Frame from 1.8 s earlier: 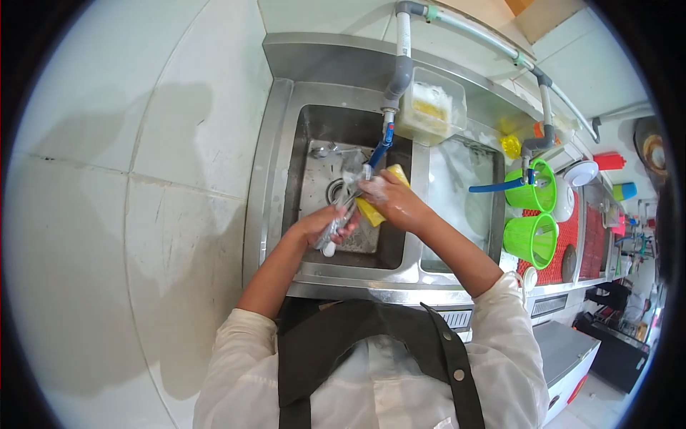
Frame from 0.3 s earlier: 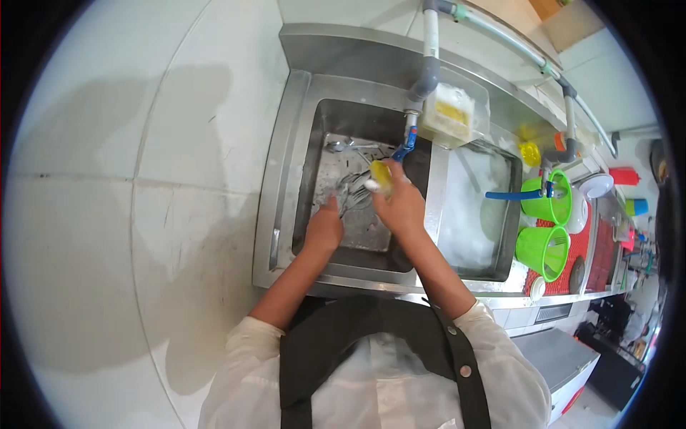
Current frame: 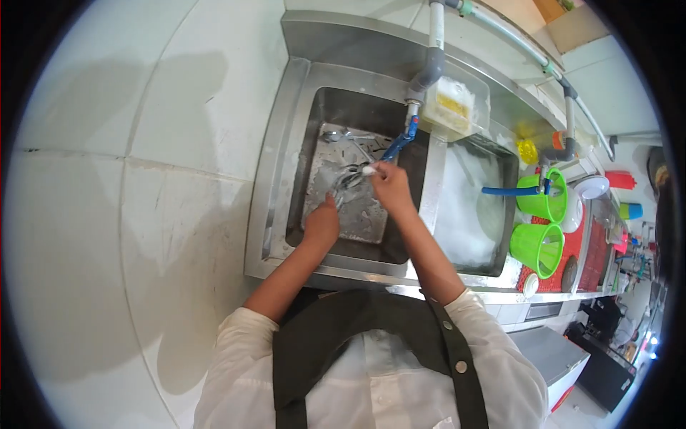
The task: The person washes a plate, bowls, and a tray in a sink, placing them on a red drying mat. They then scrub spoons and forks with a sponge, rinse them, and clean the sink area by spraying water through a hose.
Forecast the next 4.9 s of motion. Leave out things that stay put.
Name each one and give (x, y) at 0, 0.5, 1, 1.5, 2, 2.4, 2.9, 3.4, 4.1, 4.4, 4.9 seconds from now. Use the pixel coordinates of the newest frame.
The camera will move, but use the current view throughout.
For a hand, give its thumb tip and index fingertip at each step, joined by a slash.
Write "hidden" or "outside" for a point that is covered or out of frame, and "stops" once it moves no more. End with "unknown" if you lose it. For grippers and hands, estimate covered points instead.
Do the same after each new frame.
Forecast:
yellow sponge: (370, 171) (363, 198) (345, 187) (350, 203) (344, 165) (325, 176) (336, 184) (403, 170) (457, 91) stops
bunch of spoons and forks: (347, 182) (331, 180) (327, 171) (333, 170) (332, 187) (312, 198) (325, 165) (334, 174) (375, 166) (373, 172) (353, 187)
left hand: (329, 214)/(325, 195) (326, 179)/(341, 194) (332, 180)/(342, 177) (337, 174)/(348, 178) (334, 196)/(332, 194) (320, 204)/(319, 197) (335, 172)/(348, 174) (338, 164)/(344, 173) (384, 169)/(388, 174) (379, 176)/(379, 181) (359, 187)/(359, 201)
right hand: (373, 173)/(369, 169) (367, 201)/(369, 188) (356, 198)/(356, 169) (356, 206)/(352, 190) (346, 177)/(350, 168) (347, 174)/(345, 165) (343, 191)/(348, 173) (410, 178)/(417, 157) (414, 124)/(418, 120) (415, 144)/(409, 149) (372, 154)/(367, 163)

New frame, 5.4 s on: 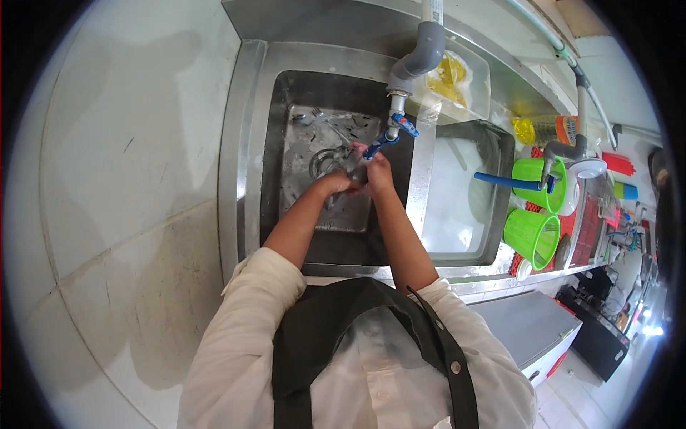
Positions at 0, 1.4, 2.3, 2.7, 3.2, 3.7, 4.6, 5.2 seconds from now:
bunch of spoons and forks: (349, 177) (325, 179) (344, 169) (350, 166) (353, 180) (336, 196) (335, 190) (324, 168)
few metal spoons: hidden hidden (369, 178) (596, 217) (554, 176) stops
left hand: (364, 188)/(359, 189) (338, 173)/(338, 170) (353, 167)/(355, 161) (361, 156)/(363, 154) (370, 170)/(369, 168) (343, 182)/(350, 187) (342, 177)/(345, 179) (323, 164)/(331, 161)
right hand: (365, 148)/(357, 146) (342, 166)/(351, 164) (394, 165)/(398, 163) (619, 235)/(619, 230) (598, 212)/(602, 203) (344, 174)/(342, 177) (351, 172)/(352, 168) (368, 170)/(364, 171)

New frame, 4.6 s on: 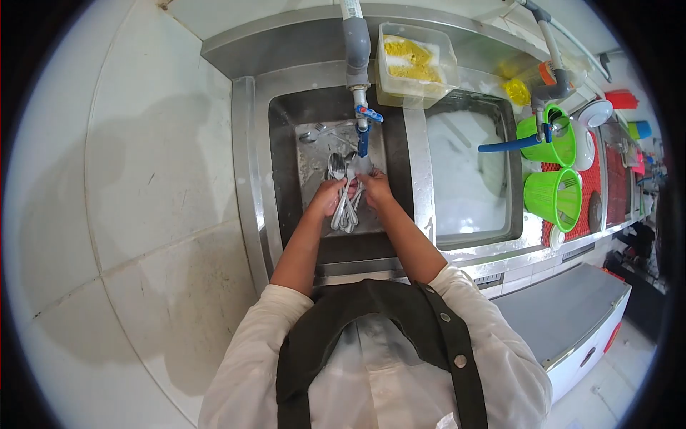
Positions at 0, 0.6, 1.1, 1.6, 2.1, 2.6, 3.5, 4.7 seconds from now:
bunch of spoons and forks: (345, 193) (331, 175) (335, 144) (332, 169) (357, 178) (352, 192) (595, 147) hidden
few metal forks: hidden (365, 185) (381, 149) (521, 208) (564, 195) stops
left hand: (348, 179)/(353, 181) (329, 171)/(337, 167) (345, 152)/(353, 152) (333, 165)/(337, 165) (355, 158)/(359, 160) (347, 199)/(352, 203) (361, 203)/(363, 210) (335, 204)/(341, 199)
right hand: (356, 173)/(357, 169) (371, 168)/(369, 170) (387, 144)/(391, 154) (557, 203)/(556, 204) (581, 187)/(588, 191) (405, 219)/(400, 211) (619, 170)/(620, 159) (356, 178)/(354, 180)

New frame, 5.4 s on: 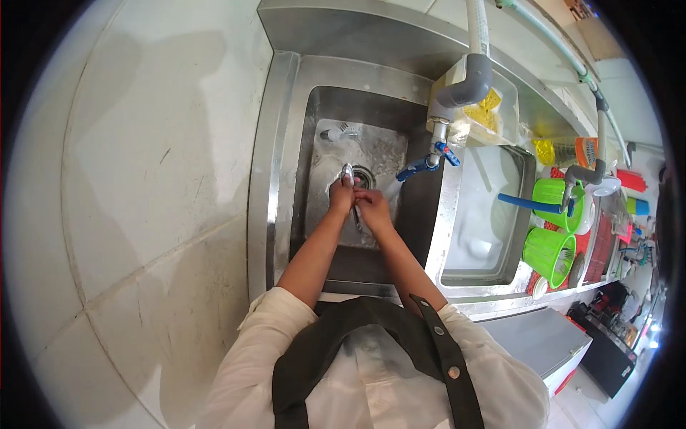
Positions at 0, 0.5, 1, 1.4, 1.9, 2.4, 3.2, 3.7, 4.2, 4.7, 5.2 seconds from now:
yellow sponge: (488, 101) (488, 101) (488, 101) (488, 101) (488, 101) (488, 101) (488, 101) (488, 101) (488, 101) (481, 95) (474, 89)
small bunch of spoons and a fork: (339, 134) (339, 134) (346, 136) (350, 139) (355, 172) (388, 208) (371, 207) (387, 187) (375, 209) (307, 227) (352, 237)
metal spoon: (352, 193) (339, 214) (333, 231) (335, 228) (334, 217) hidden hidden hidden hidden hidden hidden
blue tap handle: (448, 154) (448, 154) (448, 154) (448, 154) (448, 154) (448, 154) (448, 154) (448, 154) (440, 156) (431, 152) (437, 154)
left hand: (349, 173)/(358, 178) (338, 202)/(342, 206) (333, 214)/(335, 217) (336, 216)/(337, 218) (334, 206)/(337, 208) (379, 187)/(384, 201) (373, 214)/(371, 214) (384, 192)/(379, 187) (371, 218)/(367, 212) (315, 231)/(307, 230) (354, 229)/(355, 227)
right hand: (361, 199)/(358, 189) (341, 156)/(342, 147) (353, 141)/(352, 135) (356, 153)/(361, 145) (353, 180)/(349, 178) (387, 199)/(381, 204) (410, 170)/(400, 174) (430, 181)/(421, 192) (465, 146)/(449, 151) (439, 174)/(433, 153) (476, 105)/(481, 87)

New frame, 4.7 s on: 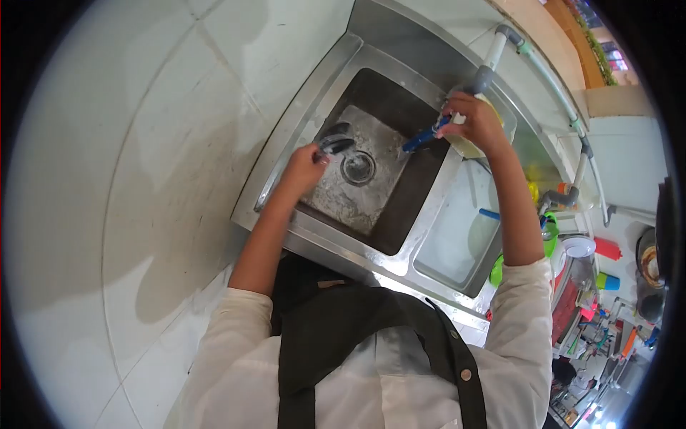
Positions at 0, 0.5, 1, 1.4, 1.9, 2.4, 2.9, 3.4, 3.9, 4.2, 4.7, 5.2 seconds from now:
yellow sponge: (485, 110) (483, 110) (479, 111) (491, 102) (516, 108) (364, 165) (371, 148) (387, 151) (355, 157) (348, 155) (360, 194) (493, 117)
small bunch of spoons and a fork: (331, 144) (357, 170) (368, 176) (371, 170) (361, 170) (361, 174) (356, 160) (355, 165) (344, 172) (345, 140) (343, 138) (382, 169)
left hand: (329, 160)/(322, 159) (360, 173)/(361, 173) (370, 180)/(374, 179) (373, 177)/(378, 173) (364, 178)/(365, 179) (366, 188)/(367, 184) (360, 172)/(361, 176) (356, 178)/(358, 176) (347, 183)/(343, 177) (351, 147)/(355, 149) (352, 137)/(355, 139) (387, 166)/(389, 165)
right hand: (445, 134)/(445, 117) (482, 119)/(490, 108) (476, 115)/(490, 114) (491, 106)/(501, 95) (515, 108)/(523, 97) (373, 180)/(372, 156) (378, 160)/(385, 138) (394, 158)/(401, 143) (368, 159)/(370, 152) (358, 161)/(371, 144) (374, 201)/(377, 186) (463, 119)/(473, 122)

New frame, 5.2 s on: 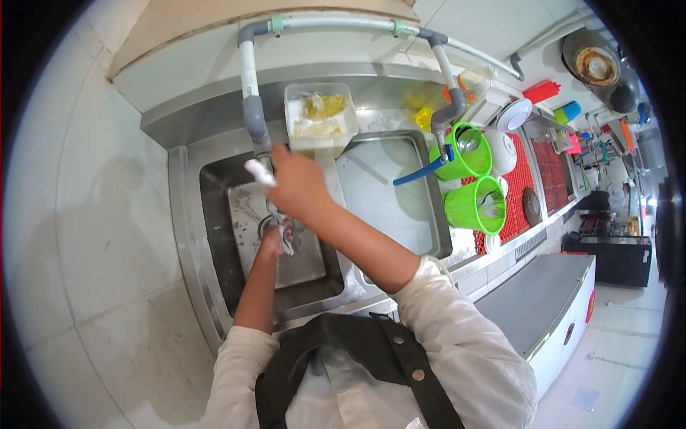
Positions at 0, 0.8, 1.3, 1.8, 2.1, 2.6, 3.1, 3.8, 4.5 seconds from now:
small bunch of spoons and a fork: (283, 227) (282, 228) (276, 250) (285, 216) (280, 233) (276, 249) (282, 248) (374, 229) (513, 141)
left hand: (284, 222)/(286, 218) (285, 226)/(288, 228) (278, 242)/(284, 247) (296, 205)/(298, 210) (284, 218)/(290, 222) (279, 231)/(285, 236) (286, 230)/(290, 235) (366, 247)/(365, 253) (379, 249)/(379, 254)
right hand: (266, 170)/(280, 158) (293, 196)/(285, 203) (275, 214)/(273, 210) (290, 192)/(285, 186) (288, 209)/(286, 197) (285, 226)/(280, 217) (292, 216)/(292, 213) (385, 209)/(381, 205) (508, 142)/(511, 134)

